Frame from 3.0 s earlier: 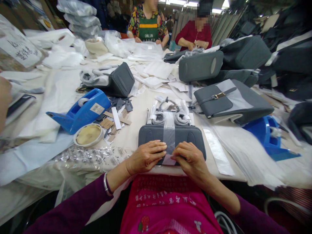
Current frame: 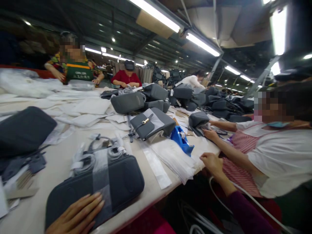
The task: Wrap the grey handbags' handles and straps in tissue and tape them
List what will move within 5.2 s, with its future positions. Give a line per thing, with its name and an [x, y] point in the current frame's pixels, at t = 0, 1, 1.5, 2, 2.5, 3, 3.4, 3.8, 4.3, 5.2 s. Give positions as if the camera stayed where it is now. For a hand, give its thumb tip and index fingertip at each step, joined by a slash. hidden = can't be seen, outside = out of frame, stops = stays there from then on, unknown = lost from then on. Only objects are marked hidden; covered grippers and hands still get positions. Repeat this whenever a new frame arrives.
grey handbag with wrapped handles: hidden [103, 187] [102, 185] [104, 188] [107, 188] [108, 199] [106, 205] [105, 205] [124, 180] [113, 181]
translucent tissue band: hidden [99, 167] [100, 210] [102, 188] [98, 200] stops
right hand: [201, 155]/[201, 158] [96, 194]/[100, 195] unknown

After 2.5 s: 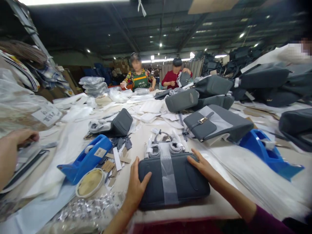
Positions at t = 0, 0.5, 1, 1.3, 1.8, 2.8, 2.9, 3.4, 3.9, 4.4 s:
grey handbag with wrapped handles: [173, 175] [176, 186] [176, 190] [177, 191] [190, 176] [179, 172] [185, 176] [199, 166] [195, 172] [194, 171]
left hand: [147, 171]/[138, 157] [146, 178]/[140, 167] [148, 184]/[145, 173] [152, 170]/[139, 152] [196, 162]/[198, 161] [194, 162]/[194, 167] [194, 159]/[194, 166] [196, 154]/[195, 162] [197, 157]/[194, 164] [195, 157]/[193, 164]
right hand: [188, 156]/[191, 149] [192, 164]/[189, 156] [193, 169]/[187, 163] [192, 170]/[187, 159] [221, 190]/[211, 177] [201, 166]/[193, 161] [201, 165]/[194, 159] [218, 179]/[208, 169] [202, 186]/[196, 184] [205, 190]/[199, 181]

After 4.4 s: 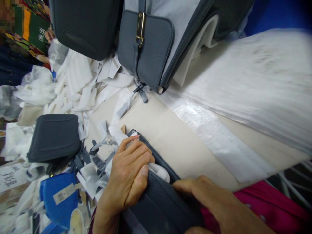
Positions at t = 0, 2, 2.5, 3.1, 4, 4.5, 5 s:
grey handbag with wrapped handles: [154, 201] [114, 177] [123, 162] [145, 217] [144, 218] [150, 221] outside
white foam sheet: hidden hidden hidden [133, 115] [187, 192] [193, 202] [172, 184]
left hand: [147, 165]/[155, 169] [159, 157]/[152, 164] [161, 146]/[155, 151] [148, 172]/[150, 177] [141, 173]/[151, 177] [149, 171]/[159, 166] [146, 180]/[159, 170]

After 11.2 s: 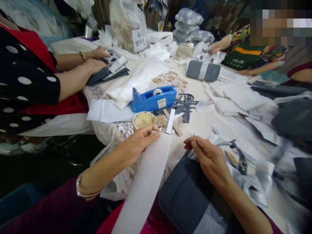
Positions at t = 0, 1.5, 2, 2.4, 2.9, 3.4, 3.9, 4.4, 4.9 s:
grey handbag with wrapped handles: [200, 198] [188, 185] [189, 198] [195, 211] [195, 212] [192, 209] [194, 207] [194, 209] [195, 210]
white foam sheet: [145, 179] [142, 204] [118, 202] [159, 202] [161, 187] [159, 189] [173, 182] [172, 177] [179, 163]
left hand: [163, 134]/[161, 134] [173, 190]/[185, 174] [158, 150]/[161, 145] [189, 148]/[191, 134] [175, 146]/[187, 142] [158, 194]/[174, 194] [173, 200]/[186, 195] [173, 189]/[177, 191] [181, 183]/[188, 187]
right hand: [192, 143]/[185, 146] [176, 158]/[183, 171] [190, 167]/[188, 177] [195, 169]/[194, 181] [184, 162]/[190, 177] [185, 163]/[184, 173] [190, 162]/[190, 175] [185, 163]/[188, 173] [182, 177]/[179, 174]

